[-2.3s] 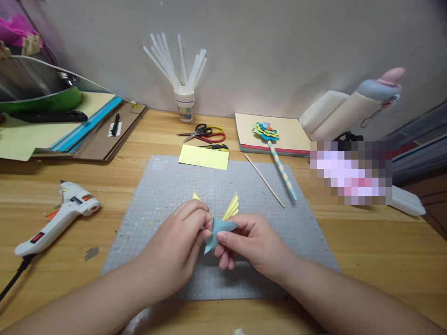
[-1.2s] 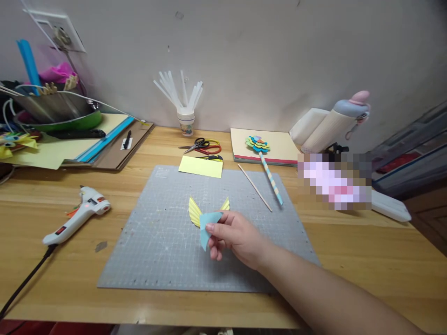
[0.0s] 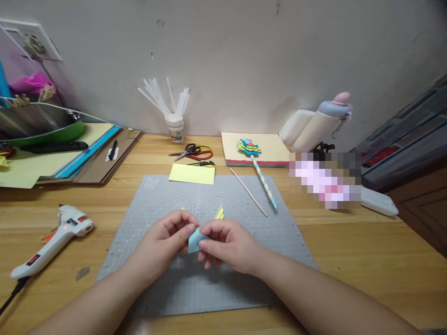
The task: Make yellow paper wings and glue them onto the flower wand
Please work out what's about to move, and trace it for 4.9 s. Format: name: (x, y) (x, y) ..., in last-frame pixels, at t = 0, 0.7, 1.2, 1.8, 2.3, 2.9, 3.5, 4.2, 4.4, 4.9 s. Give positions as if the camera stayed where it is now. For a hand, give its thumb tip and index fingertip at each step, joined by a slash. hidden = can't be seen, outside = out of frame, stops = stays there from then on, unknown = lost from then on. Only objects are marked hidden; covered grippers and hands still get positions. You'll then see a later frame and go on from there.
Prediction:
larger light blue paper piece: (196, 240) (200, 231) (201, 232) (201, 252) (202, 258) (203, 264) (207, 250) (205, 247) (202, 257) (209, 252)
left hand: (197, 223)/(196, 228) (197, 233)/(201, 232) (199, 232)/(197, 238) (199, 238)/(195, 245) (197, 261)/(194, 272) (194, 255)/(191, 265) (197, 241)/(193, 253) (200, 243)/(201, 241) (201, 240)/(197, 247) (201, 243)/(195, 261)
right hand: (196, 242)/(198, 246) (197, 237)/(199, 242) (200, 235)/(206, 239) (203, 240)/(208, 246) (211, 259)/(212, 265) (206, 254)/(208, 267) (213, 237)/(216, 248) (199, 240)/(198, 244) (193, 251)/(200, 253) (200, 251)/(205, 254)

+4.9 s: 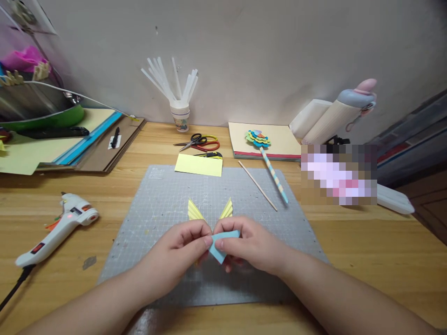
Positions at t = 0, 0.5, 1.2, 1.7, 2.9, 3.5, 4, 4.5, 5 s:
larger light blue paper piece: (222, 247) (216, 251) (225, 216) (219, 221) (214, 233) (214, 241) (216, 249) (213, 246) (215, 242)
small light blue paper triangle: hidden hidden (199, 218) (196, 261) stops
left hand: (214, 236)/(206, 255) (217, 235)/(214, 252) (200, 213)/(195, 229) (208, 245)/(192, 248) (207, 235)/(210, 241) (209, 247)/(207, 260) (206, 237)/(202, 251) (205, 252)/(202, 261) (212, 229)/(209, 244)
right hand: (213, 245)/(217, 248) (212, 241)/(214, 256) (226, 208)/(230, 222) (215, 218)/(223, 231) (214, 234)/(217, 238) (221, 245)/(219, 250) (223, 234)/(220, 241) (220, 252)/(226, 262) (228, 237)/(228, 248)

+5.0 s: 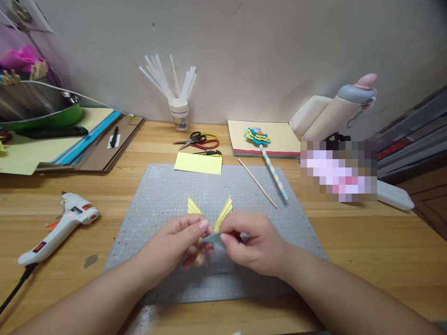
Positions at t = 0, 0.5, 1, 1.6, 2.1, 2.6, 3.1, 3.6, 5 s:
larger light blue paper piece: (214, 239) (207, 243) (208, 267) (207, 245) (213, 228) (205, 280) stops
tiny light blue paper square: hidden hidden hidden hidden (204, 238) (203, 220) (209, 236) hidden (186, 202)
left hand: (211, 226)/(208, 241) (212, 231)/(203, 237) (220, 242)/(205, 261) (213, 227)/(203, 247) (208, 219)/(200, 242) (207, 215)/(202, 217) (213, 226)/(207, 238) (207, 246)/(202, 255) (185, 201)/(182, 207)
right hand: (227, 234)/(227, 245) (212, 241)/(214, 248) (208, 257)/(218, 263) (212, 237)/(218, 248) (216, 220)/(221, 234) (211, 251)/(212, 263) (209, 234)/(213, 242) (213, 248)/(218, 258) (227, 200)/(228, 204)

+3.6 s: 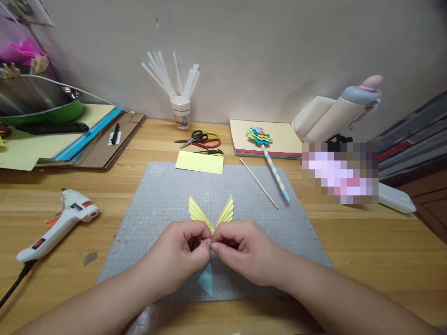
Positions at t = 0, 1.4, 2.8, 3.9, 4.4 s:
white hot glue gun: (65, 221) (65, 221) (60, 222) (165, 242) (181, 233)
tiny light blue paper square: hidden (188, 201) (171, 202) stops
left hand: (209, 246)/(204, 255) (188, 200)/(184, 206) (75, 228)/(59, 238) (174, 248)/(172, 250) (188, 240)/(179, 252)
right hand: (215, 248)/(220, 259) (230, 200)/(231, 205) (230, 198)/(229, 201) (236, 201)/(237, 205) (236, 200)/(237, 204)

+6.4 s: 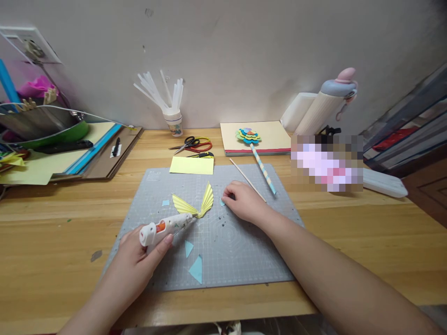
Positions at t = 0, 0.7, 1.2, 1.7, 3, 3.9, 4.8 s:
white hot glue gun: (163, 229) (173, 234) (123, 227) (56, 216) stops
tiny light blue paper patch: (222, 202) (223, 202) (225, 202) (204, 215) (200, 214) stops
left hand: (173, 237)/(167, 247) (179, 244)/(171, 249) unknown
right hand: (225, 197)/(226, 201) (225, 197)/(226, 201) (225, 198)/(225, 201) (206, 210)/(211, 217) (213, 194)/(210, 199) (205, 225)/(202, 223) (211, 206)/(211, 212)

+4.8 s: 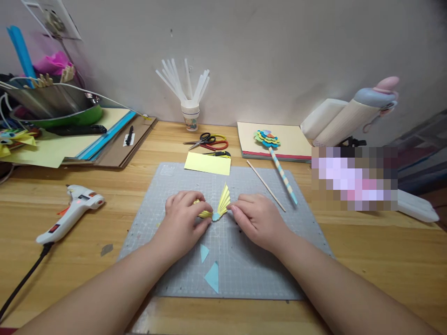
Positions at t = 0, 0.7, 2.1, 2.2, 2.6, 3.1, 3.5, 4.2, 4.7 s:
pleated yellow paper wings: (217, 208) (220, 205) (216, 209) (216, 209) (215, 206) (216, 206) (215, 209) (220, 210) (217, 195)
tiny light blue paper patch: (216, 217) (219, 215) (215, 217) (215, 217) (218, 216) (218, 215) (216, 217) (219, 217) (213, 205)
left hand: (208, 216)/(213, 213) (213, 218)/(217, 218) (208, 216)/(212, 208) (208, 216)/(212, 212) (212, 223)/(220, 221) (213, 224)/(220, 221) (202, 208)/(209, 201) (203, 214)/(208, 210) (212, 212)/(205, 206)
right hand: (233, 209)/(230, 216) (227, 213)/(217, 210) (233, 209)/(219, 208) (233, 208)/(219, 204) (226, 212)/(215, 207) (226, 212)/(215, 207) (231, 206)/(221, 194) (234, 198)/(231, 185) (240, 198)/(235, 195)

